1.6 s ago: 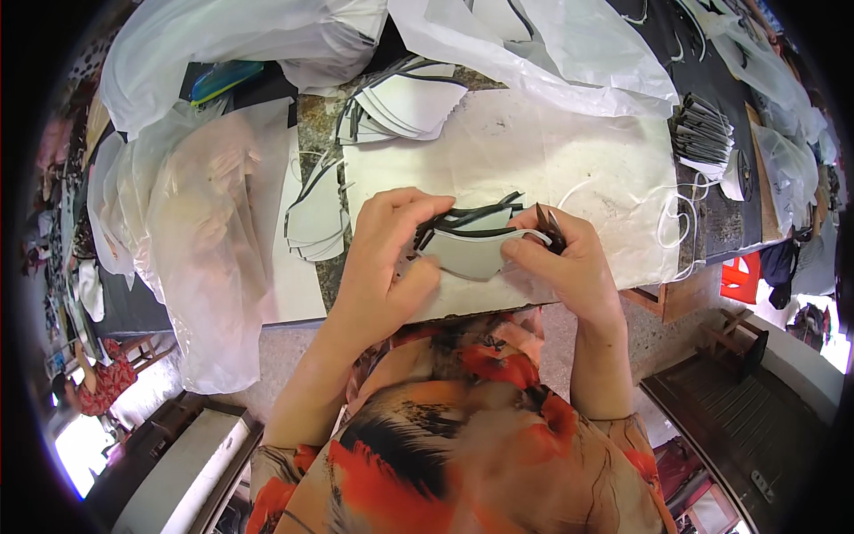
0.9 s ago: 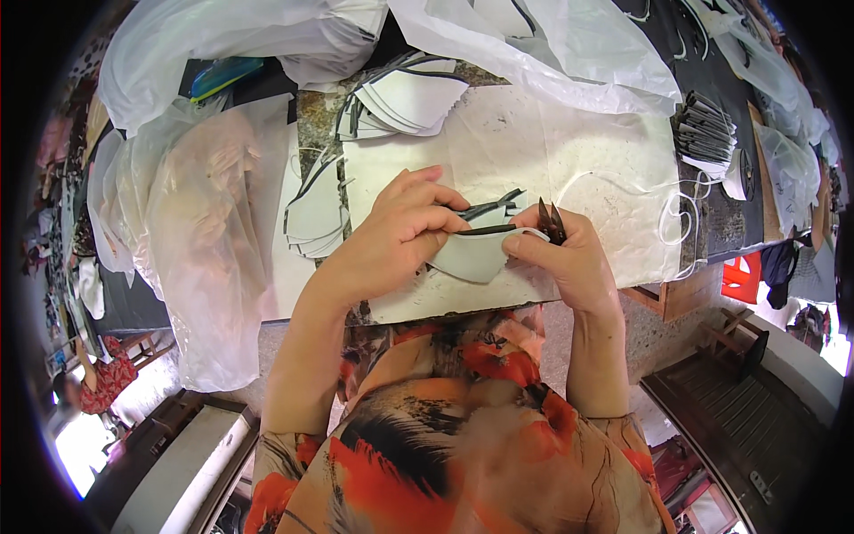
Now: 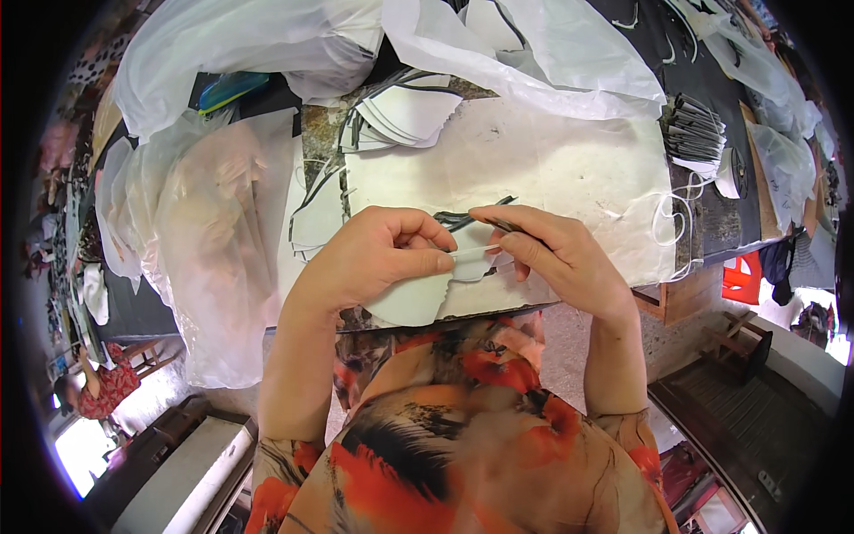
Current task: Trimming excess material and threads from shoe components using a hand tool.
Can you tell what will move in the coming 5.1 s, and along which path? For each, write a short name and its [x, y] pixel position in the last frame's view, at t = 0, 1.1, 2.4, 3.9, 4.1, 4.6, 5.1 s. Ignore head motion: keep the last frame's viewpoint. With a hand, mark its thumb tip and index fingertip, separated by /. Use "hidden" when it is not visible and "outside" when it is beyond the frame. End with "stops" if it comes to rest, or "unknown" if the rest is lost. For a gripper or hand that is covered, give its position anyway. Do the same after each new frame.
black thread snips: [503, 226] [477, 249] [478, 261] [499, 268] [499, 267] [505, 289] [519, 264]
grey shoe piece with black trim: [414, 294] [423, 295] [430, 302] [434, 301] [445, 303] [435, 293] [382, 257]
left hand: [448, 264]/[446, 251] [438, 263]/[439, 256] [442, 263]/[452, 251] [438, 275]/[440, 260] [446, 288]/[444, 264] [437, 310]/[429, 307] [365, 262]/[359, 247]
right hand: [501, 247]/[479, 223] [482, 261]/[474, 248] [483, 277]/[483, 253] [460, 283]/[457, 280] [463, 284]/[464, 288] [460, 304]/[461, 291] [477, 276]/[470, 265]

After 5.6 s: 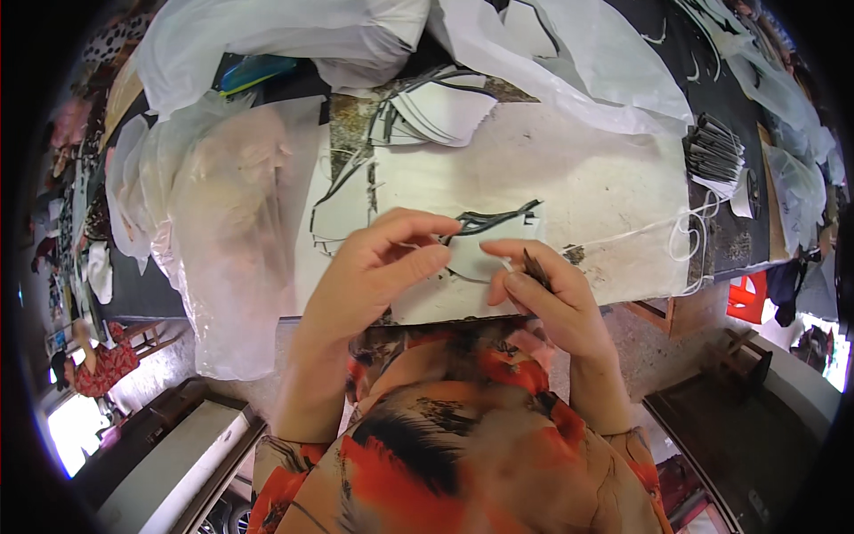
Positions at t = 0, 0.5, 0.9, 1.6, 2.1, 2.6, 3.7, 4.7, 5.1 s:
black thread snips: [535, 271] [538, 282] [533, 268] [505, 247] [506, 239] [505, 233] [521, 234] [528, 231] [535, 245]
long thin white tape: [671, 222] [676, 226] [667, 214] [657, 211] stops
left hand: [438, 255]/[444, 221] [484, 283]/[485, 276] [459, 286]/[471, 266] [457, 293]/[473, 264] [455, 285]/[472, 261] [457, 286]/[472, 261] [477, 293]/[476, 246] [480, 285]/[477, 246] [482, 282]/[477, 246]
right hand: [507, 279]/[485, 241] [503, 283]/[503, 259] [504, 268]/[508, 263] [485, 247]/[496, 245] [491, 238]/[500, 239] [493, 236]/[504, 239] [506, 236]/[516, 230] [520, 238]/[523, 227] [521, 244]/[527, 239]

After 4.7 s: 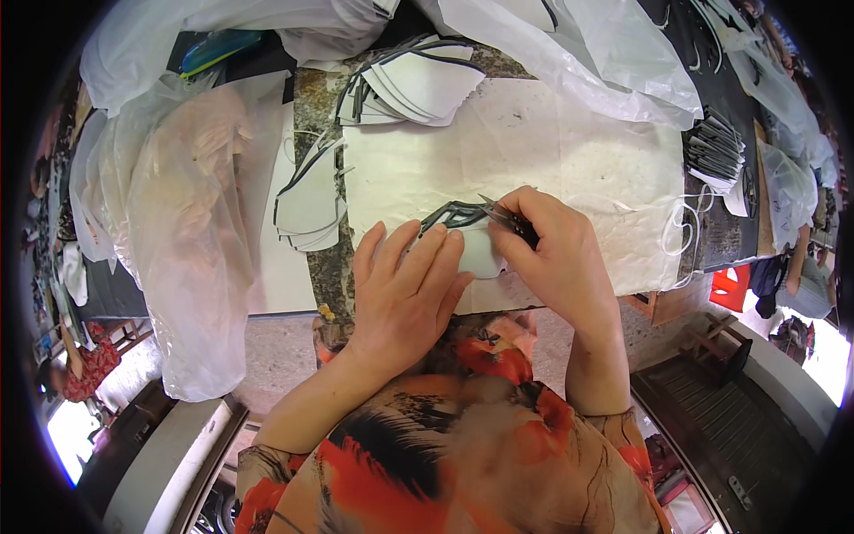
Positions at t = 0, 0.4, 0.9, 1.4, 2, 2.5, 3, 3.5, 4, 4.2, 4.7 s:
black thread snips: [512, 220] [520, 236] [519, 239] [521, 227] [525, 209] [524, 222] [527, 220] [533, 202] [539, 194] [541, 194] [562, 214]
grey shoe piece with black trim: [472, 250] [474, 250] [472, 251] [475, 250] [482, 249] [482, 250] [482, 249] [487, 248] stops
left hand: [459, 278]/[455, 236] [461, 275]/[456, 236] [461, 273]/[452, 235] [461, 275]/[458, 236] [462, 274]/[473, 232] [462, 274]/[468, 232] [459, 276]/[463, 235] [460, 271]/[479, 229] [456, 261]/[492, 217] [454, 262]/[491, 216] [459, 272]/[472, 216]
right hand: [504, 228]/[507, 215] [505, 235]/[511, 229] [504, 244]/[508, 237] [507, 227]/[512, 223] [508, 215]/[517, 206] [512, 228]/[514, 205] [515, 228]/[515, 204] [518, 212]/[524, 200] [524, 202]/[529, 203] [523, 202]/[527, 206] [532, 223]/[530, 207]

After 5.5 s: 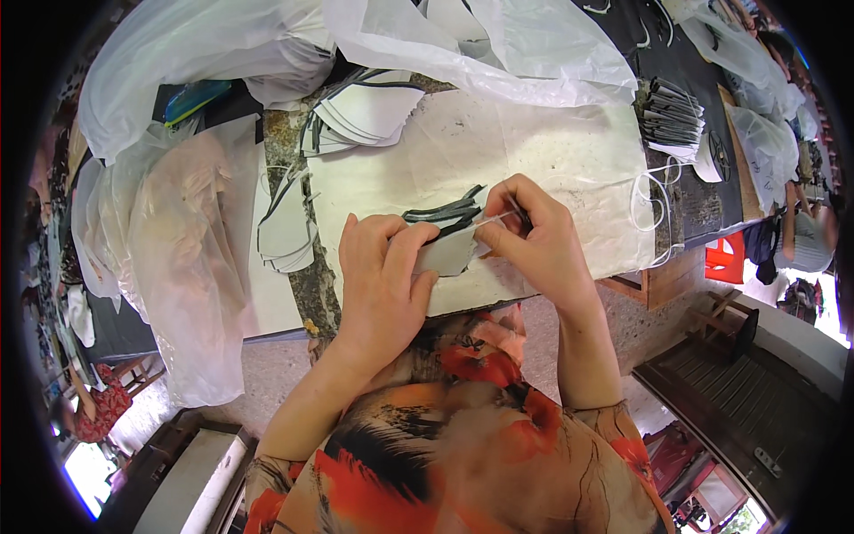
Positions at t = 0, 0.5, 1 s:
black thread snips: [519, 216] [502, 230] [499, 259]
grey shoe piece with black trim: [446, 250] [441, 253] [436, 268]
left hand: [424, 274]/[430, 230] [424, 274]/[430, 230] [445, 229]/[436, 234]
right hand: [485, 226]/[494, 213] [473, 256]/[470, 233] [480, 247]/[463, 237]

